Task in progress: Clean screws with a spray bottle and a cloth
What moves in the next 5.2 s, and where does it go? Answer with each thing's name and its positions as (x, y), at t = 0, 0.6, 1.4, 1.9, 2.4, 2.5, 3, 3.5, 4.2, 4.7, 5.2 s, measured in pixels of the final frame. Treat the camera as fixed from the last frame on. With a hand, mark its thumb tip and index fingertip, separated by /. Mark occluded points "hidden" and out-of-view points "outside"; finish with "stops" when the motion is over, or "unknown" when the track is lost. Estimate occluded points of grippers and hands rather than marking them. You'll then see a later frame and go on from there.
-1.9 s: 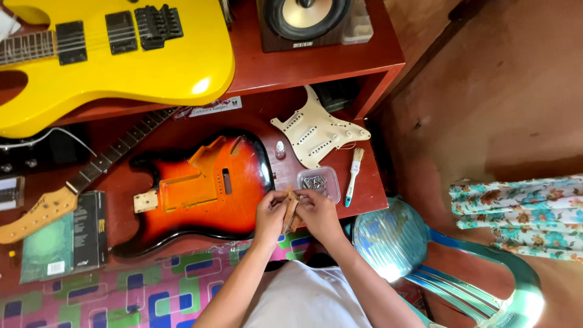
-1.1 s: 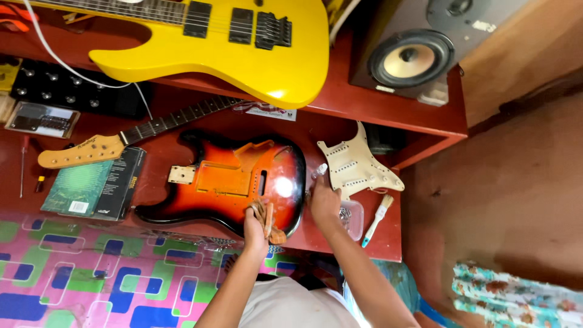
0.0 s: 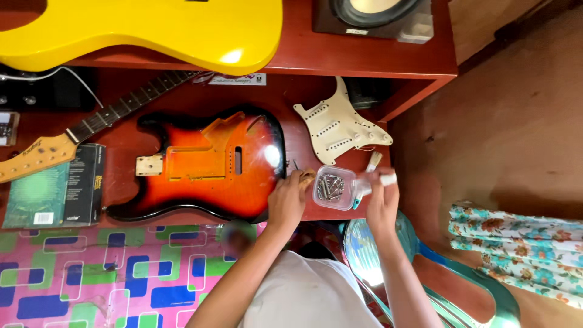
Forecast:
small clear spray bottle with white nozzle: (375, 182) (356, 218) (372, 207) (362, 192) (338, 192) (332, 193) (336, 193) (321, 188) (313, 178) (314, 198) (314, 194)
long metal screw: hidden hidden hidden (324, 171) (311, 187) (309, 184) (313, 186) (298, 182) (278, 177) (296, 185) (297, 190)
left hand: (303, 190)/(301, 176) (329, 187)/(326, 191) (337, 189)/(333, 187) (321, 168)/(323, 165) (335, 180)/(334, 171) (328, 176)/(332, 172) (338, 187)/(339, 176) (310, 178)/(318, 168) (272, 155)/(292, 140) (293, 161)/(307, 138) (290, 173)/(308, 156)
right hand: (374, 172)/(369, 176) (349, 207)/(350, 203) (362, 212)/(370, 193) (353, 202)/(364, 179) (332, 203)/(341, 166) (324, 203)/(336, 169) (330, 201)/(339, 174) (314, 190)/(317, 163) (304, 186)/(306, 155) (301, 199)/(301, 179) (307, 197)/(300, 179)

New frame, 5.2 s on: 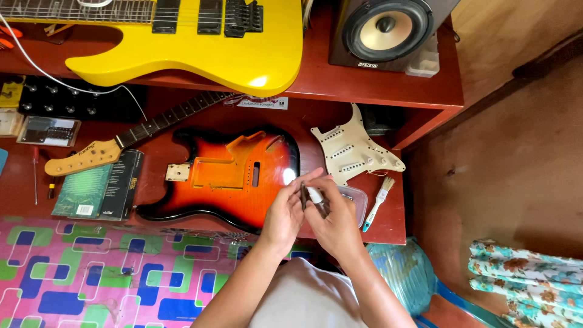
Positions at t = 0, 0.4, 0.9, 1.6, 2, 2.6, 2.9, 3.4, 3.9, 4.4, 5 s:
orange-brown cloth: (311, 183) (311, 183) (311, 183) (311, 183) (311, 183) (311, 183) (311, 183) (293, 199) (282, 164) (311, 193) (356, 219)
small clear spray bottle with white nozzle: (318, 200) (326, 206) (320, 209) (313, 198) (305, 188) (312, 151) (310, 140) stops
long metal screw: (303, 196) (306, 198) (306, 198) (305, 192) (297, 183) (288, 194) (284, 199) (278, 206) (293, 197) (320, 210) (357, 227)
left hand: (298, 179)/(316, 167) (301, 185)/(306, 174) (305, 184)/(307, 169) (307, 198)/(306, 172) (300, 196)/(297, 169) (287, 174)/(296, 167) (283, 183)/(294, 179) (282, 189)/(290, 186) (291, 200)/(295, 192) (311, 213)/(311, 206) (331, 242)/(344, 231)
right hand: (311, 204)/(306, 185) (320, 213)/(318, 185) (316, 216)/(313, 193) (308, 201)/(303, 181) (299, 195)/(294, 174) (305, 147)/(309, 136) (298, 138)/(305, 133) (308, 191)/(318, 179) (305, 181)/(310, 185) (318, 201)/(319, 201) (375, 216)/(371, 213)

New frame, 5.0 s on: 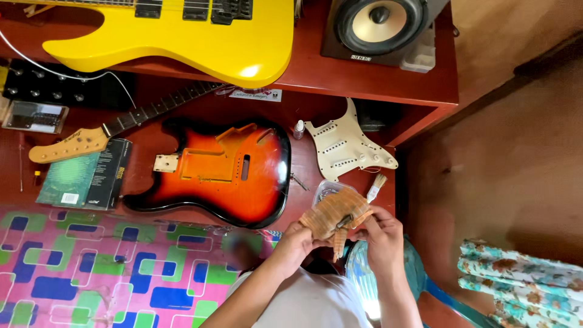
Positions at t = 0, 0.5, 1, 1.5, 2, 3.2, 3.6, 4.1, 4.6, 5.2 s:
orange-brown cloth: (335, 215) (355, 211) (304, 213) (205, 205) (178, 196) (271, 178) (262, 171) (236, 188) (217, 215) (242, 214)
left hand: (316, 237)/(330, 226) (333, 229)/(336, 222) (291, 229)/(292, 227) (222, 210)/(228, 213) (214, 214)/(211, 215) (274, 191)/(274, 184) (261, 181)/(263, 174) (254, 194)/(250, 181) (240, 215)/(237, 208) (254, 213)/(253, 213)
right hand: (361, 212)/(358, 209) (354, 229)/(355, 223) (307, 220)/(307, 218) (242, 213)/(243, 209) (218, 210)/(221, 207) (289, 204)/(286, 191) (289, 196)/(291, 195) (261, 192)/(269, 194) (251, 228)/(252, 222) (269, 231)/(270, 219)

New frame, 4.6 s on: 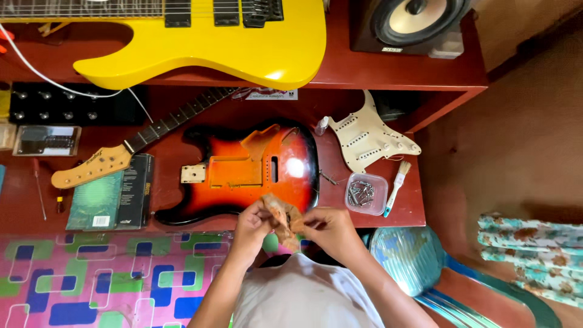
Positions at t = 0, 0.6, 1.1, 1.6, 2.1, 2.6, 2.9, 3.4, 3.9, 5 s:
orange-brown cloth: (284, 221) (305, 215) (333, 188) (353, 155) (350, 147) (292, 169) (308, 188) (331, 203) (344, 193) (294, 173)
left hand: (281, 218)/(277, 212) (297, 215)/(296, 215) (313, 199)/(311, 195) (325, 177)/(323, 171) (327, 171)/(325, 169) (269, 173)/(271, 175) (300, 191)/(293, 182) (318, 205)/(314, 198) (316, 194)/(316, 190) (288, 177)/(287, 169)
right hand: (298, 230)/(297, 224) (310, 230)/(308, 219) (323, 202)/(315, 201) (344, 192)/(347, 186) (333, 180)/(329, 174) (333, 177)/(334, 177) (343, 177)/(342, 180) (374, 201)/(373, 199) (361, 194)/(363, 195) (291, 187)/(301, 172)

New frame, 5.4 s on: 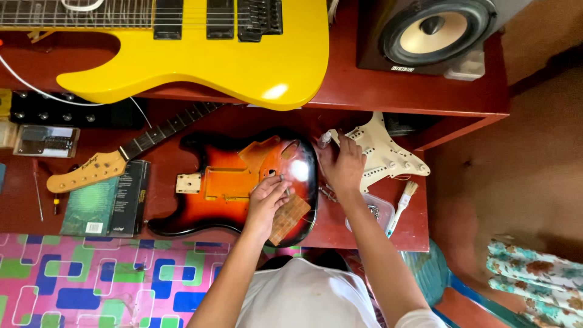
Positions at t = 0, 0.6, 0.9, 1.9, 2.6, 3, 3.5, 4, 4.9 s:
small clear spray bottle with white nozzle: (324, 139) (332, 184) (331, 202) (327, 197) (321, 200) (310, 195) (311, 199) (307, 212) (305, 222)
long metal screw: (285, 190) (302, 179) (317, 188) (303, 192) (297, 192) (293, 194) (289, 196) (299, 204) (301, 202)
left hand: (287, 184)/(285, 178) (297, 166)/(299, 162) (311, 175)/(313, 171) (318, 187)/(322, 184) (317, 186)/(318, 183) (292, 184)/(304, 195) (288, 179)/(304, 181) (301, 185)/(319, 182) (278, 188)/(311, 186)
right hand: (323, 150)/(339, 133) (330, 191)/(331, 163) (322, 204)/(325, 183) (328, 206)/(326, 182) (315, 207)/(318, 181) (303, 202)/(306, 179) (305, 205)/(305, 182) (301, 222)/(298, 198) (304, 232)/(295, 214)

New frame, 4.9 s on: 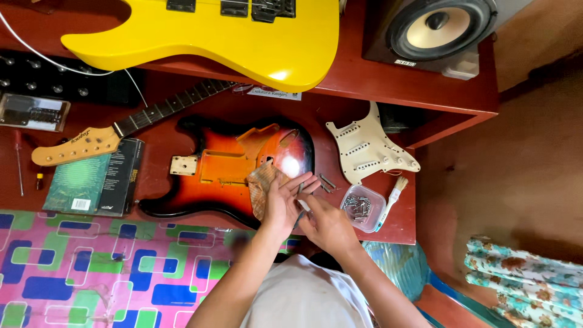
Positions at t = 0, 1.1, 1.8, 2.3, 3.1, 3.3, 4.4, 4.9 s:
orange-brown cloth: (261, 189) (261, 189) (267, 193) (279, 221) (305, 215) (319, 212) (299, 178) (189, 135)
small clear spray bottle with white nozzle: (303, 207) (318, 126) stops
long metal screw: (300, 189) (270, 201) hidden hidden hidden hidden hidden hidden
left hand: (279, 172)/(310, 173) (270, 200)/(275, 184) (271, 193)/(270, 184) (269, 186)/(263, 175) (294, 194)/(299, 193) (302, 194)/(301, 190) (261, 176)/(263, 172) (218, 147)/(223, 147)
right hand: (303, 216)/(295, 198) (307, 130)/(334, 114) (290, 201)/(286, 180) (290, 206)/(291, 194) (317, 215)/(320, 203) (318, 206)/(325, 193) (301, 187)/(298, 188) (241, 177)/(241, 160)

